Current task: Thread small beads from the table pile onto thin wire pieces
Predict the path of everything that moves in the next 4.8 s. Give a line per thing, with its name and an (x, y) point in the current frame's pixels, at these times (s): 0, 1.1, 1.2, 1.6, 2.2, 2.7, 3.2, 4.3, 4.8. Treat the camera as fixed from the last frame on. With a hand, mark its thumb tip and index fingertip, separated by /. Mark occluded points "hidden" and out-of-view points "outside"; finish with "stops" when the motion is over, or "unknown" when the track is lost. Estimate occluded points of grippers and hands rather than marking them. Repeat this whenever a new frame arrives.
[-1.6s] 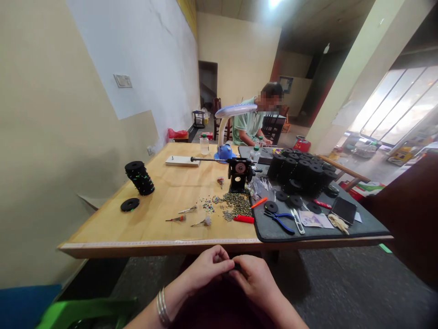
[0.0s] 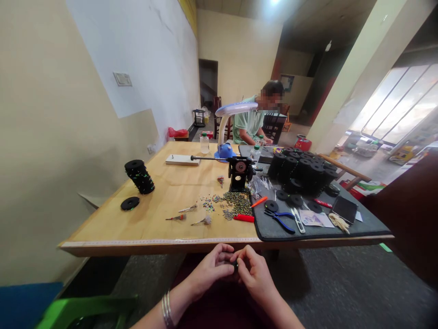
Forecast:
black foam spool with green beads: (233, 265) (233, 271) (233, 272) (231, 274) (228, 277) (228, 276) (225, 272) (206, 264) (204, 264)
left hand: (232, 273)/(233, 254) (230, 275)/(233, 262) (230, 274)/(233, 261) (230, 277)/(234, 261) (229, 278)/(234, 262) (228, 276)/(230, 264) (226, 275)/(225, 263) (207, 268)/(203, 258) (205, 266)/(202, 256)
right hand: (236, 258)/(235, 264) (235, 259)/(234, 266) (235, 260)/(235, 267) (235, 264)/(233, 269) (233, 266)/(232, 273) (234, 263)/(232, 269) (243, 252)/(242, 258) (218, 207)/(216, 209) (213, 206)/(215, 207)

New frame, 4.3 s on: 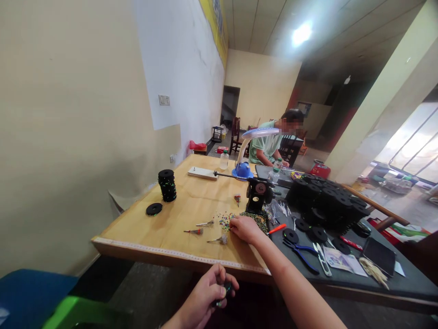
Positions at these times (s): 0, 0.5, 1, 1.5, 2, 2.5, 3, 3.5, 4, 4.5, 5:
left hand: (225, 296)/(221, 283) (223, 294)/(220, 281) (228, 288)/(226, 272) (229, 289)/(226, 271) (228, 289)/(226, 271) (230, 292)/(228, 274) (231, 296)/(229, 273) (231, 297)/(229, 274) (227, 280)/(227, 273) (231, 282)/(228, 277) (229, 281)/(226, 280)
right hand: (234, 228)/(231, 229) (229, 226)/(231, 227) (241, 274)/(240, 281) (235, 284)/(234, 289) (235, 285)/(233, 288) (236, 287)/(234, 290) (239, 283)/(236, 283) (233, 283)/(235, 291) (233, 283)/(233, 294) (234, 284)/(231, 292) (233, 284)/(232, 296)

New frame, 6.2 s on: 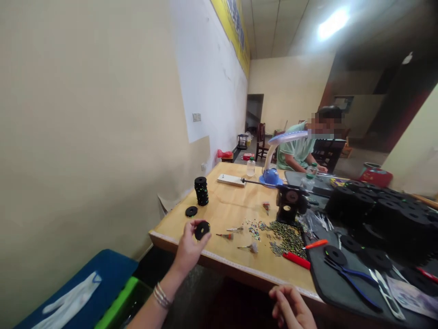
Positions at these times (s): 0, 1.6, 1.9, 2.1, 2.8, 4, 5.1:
black foam spool with green beads: (202, 230) (193, 211) stops
black foam spool: (335, 255) (336, 257) (334, 255) (334, 256) (333, 261) (326, 286) (334, 284)
right hand: (278, 290)/(272, 296) (339, 259)/(338, 257) (338, 254)/(337, 247) (332, 248)/(334, 243) (333, 257)/(333, 252) (328, 279)/(327, 269) (297, 269)/(289, 273)

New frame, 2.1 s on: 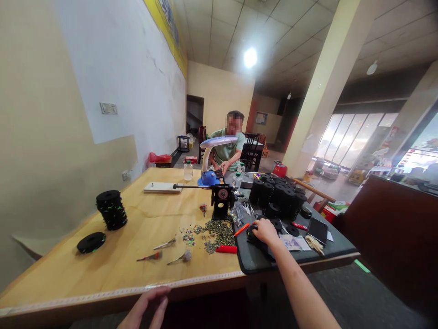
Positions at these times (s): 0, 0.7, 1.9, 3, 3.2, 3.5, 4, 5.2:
black foam spool: (253, 232) (246, 237) (245, 259) (247, 255) stops
right hand: (252, 226)/(253, 222) (248, 234)/(248, 230) (246, 253)/(247, 245) (221, 256)/(216, 263) (230, 247)/(225, 252) (232, 254)/(228, 264) (216, 305)/(215, 323) (210, 292)/(209, 301)

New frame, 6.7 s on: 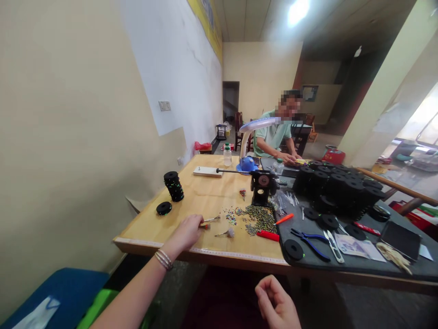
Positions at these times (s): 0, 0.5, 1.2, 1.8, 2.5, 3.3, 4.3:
wire bundle with orange beads: (205, 226) (214, 242) (236, 275) (241, 283) (241, 283) (235, 280) (234, 282)
left hand: (199, 229)/(203, 227) (214, 249)/(210, 251) (242, 283)/(233, 288) (248, 289)/(236, 295) (247, 290)/(237, 295) (247, 286)/(242, 291) (237, 284)/(238, 290)
right hand: (258, 285)/(260, 297) (259, 287)/(260, 298) (251, 276)/(254, 286) (243, 278)/(244, 289) (243, 278)/(245, 288) (246, 280)/(249, 291) (243, 287)/(249, 302)

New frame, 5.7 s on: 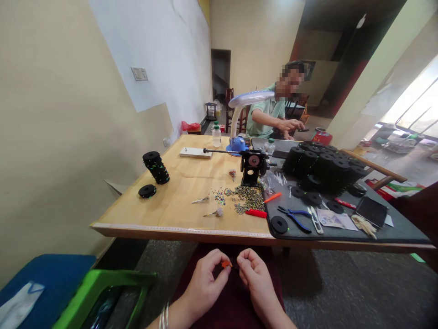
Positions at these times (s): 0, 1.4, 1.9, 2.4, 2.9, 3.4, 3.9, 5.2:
wire bundle with orange beads: (226, 264) (210, 250) (212, 249) (215, 253) (187, 209) (177, 210) stops
wire bundle with pale beads: (202, 199) (202, 199) (202, 199) (202, 199) (202, 199) (206, 196) (220, 259) (230, 261)
left hand: (229, 265)/(230, 271) (221, 251)/(223, 254) (229, 253)/(225, 260) (230, 257)/(228, 265) (188, 212)/(190, 209) (204, 199)/(208, 199) (226, 250)/(218, 248) (235, 265)/(226, 266)
right hand: (238, 255)/(242, 263) (240, 261)/(244, 268) (235, 266)/(234, 268) (224, 260)/(227, 262) (237, 251)/(242, 261) (240, 253)/(242, 260) (242, 253)/(242, 260) (231, 255)/(234, 263)

